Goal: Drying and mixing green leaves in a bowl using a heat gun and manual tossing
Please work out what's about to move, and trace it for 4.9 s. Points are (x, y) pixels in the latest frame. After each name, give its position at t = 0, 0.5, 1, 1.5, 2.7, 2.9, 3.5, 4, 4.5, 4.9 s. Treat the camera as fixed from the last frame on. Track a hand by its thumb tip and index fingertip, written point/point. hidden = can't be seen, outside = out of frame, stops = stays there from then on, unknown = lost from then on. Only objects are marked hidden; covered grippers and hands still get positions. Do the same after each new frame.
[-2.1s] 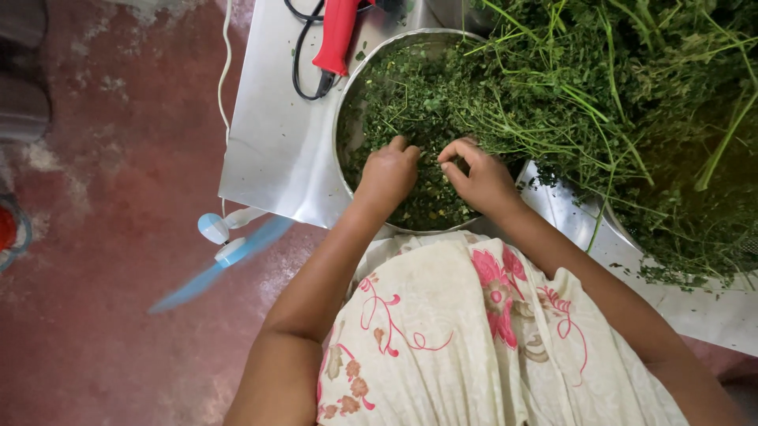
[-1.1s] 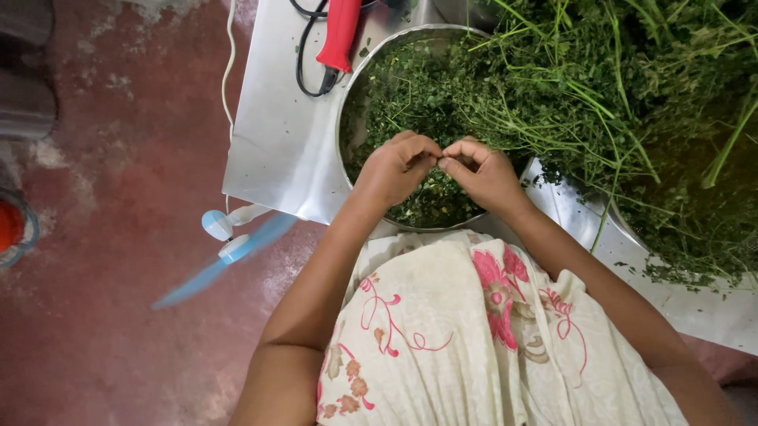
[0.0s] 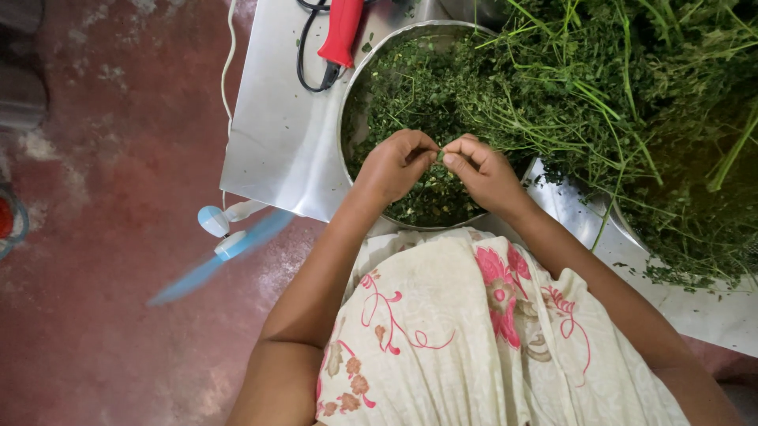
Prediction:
loose small green leaves: (424, 121) (427, 121) (424, 122) (425, 122) (425, 130) (427, 132) (428, 131) (429, 137) (438, 137) (442, 151)
pile of leafy green stems: (624, 102) (624, 102) (624, 102) (624, 102) (624, 102) (624, 102) (624, 102) (624, 102) (655, 94) (668, 107)
left hand: (432, 150)/(434, 147) (415, 149)/(418, 137) (428, 157)/(431, 150) (435, 162)/(434, 158) (406, 145)/(407, 135) (397, 140)/(397, 126) (408, 170)/(416, 158) (392, 141)/(399, 131) (394, 148)/(404, 128) (459, 149)/(477, 93)
right hand: (443, 154)/(438, 158) (442, 159)/(440, 159) (441, 165)/(439, 161) (441, 167)/(441, 164) (453, 216)/(452, 216) (454, 240)/(445, 241) (465, 206)/(447, 167) (475, 162)/(467, 140) (539, 114)/(528, 81) (552, 111)/(537, 81)

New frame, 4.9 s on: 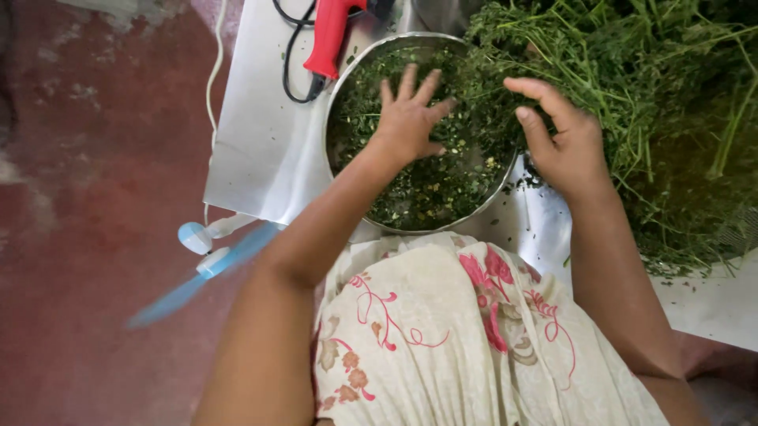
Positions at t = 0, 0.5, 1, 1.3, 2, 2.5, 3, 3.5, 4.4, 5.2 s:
loose small green leaves: (424, 156) (414, 153) (416, 161) (399, 147) (400, 153) (395, 167) (393, 167) (408, 180) (379, 162) (376, 164)
pile of leafy green stems: (628, 104) (606, 99) (623, 96) (626, 95) (571, 115) stops
left hand: (440, 153)/(454, 100) (414, 111)/(414, 87) (415, 120)/(419, 122) (458, 215)/(483, 180) (390, 203)/(400, 122) (427, 128)/(398, 94) (404, 111)/(370, 128) (426, 162)/(438, 133) (348, 150)/(358, 125) (325, 159)/(330, 143)
right hand: (525, 110)/(510, 82) (495, 146)/(468, 113) (524, 124)/(530, 107) (506, 127)/(519, 105) (410, 216)/(397, 165) (450, 165)/(447, 161) (450, 167)/(446, 156) (422, 182)/(425, 147) (391, 170)/(394, 152) (387, 151)/(371, 133)

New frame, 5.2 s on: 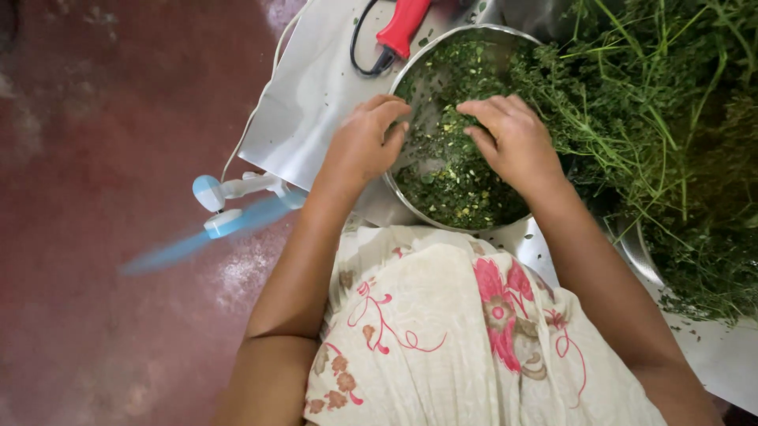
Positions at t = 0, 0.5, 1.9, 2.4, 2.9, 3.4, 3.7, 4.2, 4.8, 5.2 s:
loose small green leaves: (456, 144) (466, 131) (483, 146) (480, 161) (481, 161) (477, 160) (474, 148) (478, 148) (467, 142) (474, 147)
pile of leafy green stems: (649, 133) (649, 133) (712, 132) (699, 136) (698, 137) (687, 144) (674, 138) stops
left hand: (406, 127)/(413, 112) (419, 123)/(422, 108) (471, 109)/(468, 89) (502, 139)/(503, 141) (523, 115)/(518, 90) (489, 133)/(507, 130) (471, 120)/(477, 113) (452, 109)/(484, 94) (440, 124)/(455, 105) (426, 136)/(438, 122)
right hand: (468, 134)/(459, 111) (441, 194)/(425, 147) (577, 129)/(590, 76) (559, 145)/(554, 132) (564, 137)/(570, 152) (539, 147)/(553, 174) (466, 182)/(482, 128) (517, 139)/(520, 123) (476, 173)/(476, 132) (518, 153)/(519, 131)

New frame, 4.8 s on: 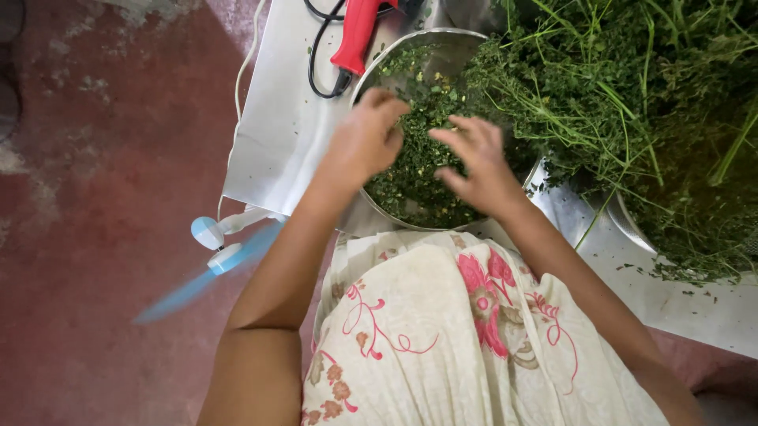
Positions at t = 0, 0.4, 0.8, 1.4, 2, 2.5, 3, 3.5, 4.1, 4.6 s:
loose small green leaves: (426, 144) (435, 147) (438, 145) (432, 149) (425, 144) (426, 143) (430, 141) (445, 132) (432, 150) (447, 156)
pile of leafy green stems: (625, 104) (625, 104) (625, 104) (625, 104) (625, 104) (625, 104) (625, 104) (625, 104) (625, 104) (652, 97)
left hand: (397, 132)/(409, 111) (389, 144)/(397, 129) (409, 146)/(416, 117) (401, 141)/(395, 100) (393, 126)/(387, 70) (364, 153)/(364, 134) (392, 160)/(393, 157) (424, 136)/(429, 121) (434, 88)/(445, 64) (449, 139)/(460, 136)
right hand: (441, 172)/(431, 134) (479, 145)/(475, 125) (480, 150)/(471, 143) (467, 156)/(461, 145) (445, 177)/(432, 141) (461, 165)/(461, 161) (464, 160)/(457, 138) (438, 186)/(425, 172) (472, 153)/(466, 135) (512, 128)/(504, 111)

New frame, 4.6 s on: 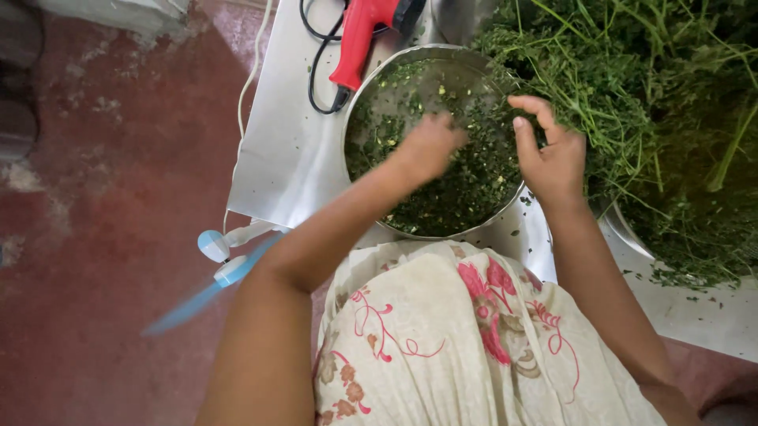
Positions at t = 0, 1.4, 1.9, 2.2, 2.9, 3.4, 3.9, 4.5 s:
loose small green leaves: (444, 166) (438, 169) (433, 164) (417, 144) (427, 155) (425, 152) (435, 162) (433, 150)
pile of leafy green stems: (640, 104) (624, 112) (619, 113) (608, 103) stops
left hand: (446, 149)/(455, 145) (457, 135)/(467, 106) (420, 101)/(438, 101) (395, 174)/(399, 163) (398, 126)/(399, 115) (387, 159)/(381, 160) (439, 149)/(439, 126) (413, 158)/(415, 152)
right hand: (504, 137)/(495, 121) (503, 122)/(490, 106) (494, 141)/(477, 131) (425, 205)/(416, 161) (467, 162)/(461, 145) (475, 163)/(465, 147) (473, 147)/(488, 124) (466, 161)/(458, 143)

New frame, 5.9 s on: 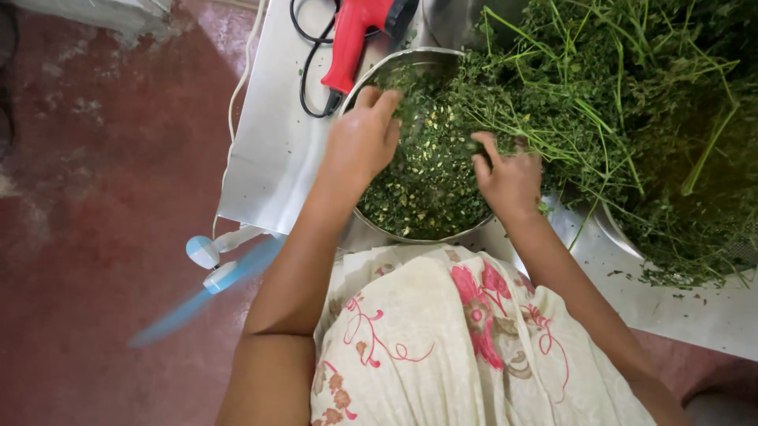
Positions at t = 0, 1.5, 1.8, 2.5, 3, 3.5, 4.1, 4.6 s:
loose small green leaves: (431, 156) (412, 147) (424, 149) stops
left hand: (396, 126)/(398, 101) (382, 181)/(380, 166) (405, 199)/(398, 173) (398, 180)/(396, 160) (390, 173)/(400, 151) (391, 163)/(396, 152) (393, 176)/(395, 142) (395, 179)/(395, 142)
right hand: (479, 158)/(476, 135) (446, 165)/(426, 153) (469, 169)/(452, 160) (458, 176)/(450, 159) (459, 176)/(452, 159) (458, 178)/(451, 162) stops

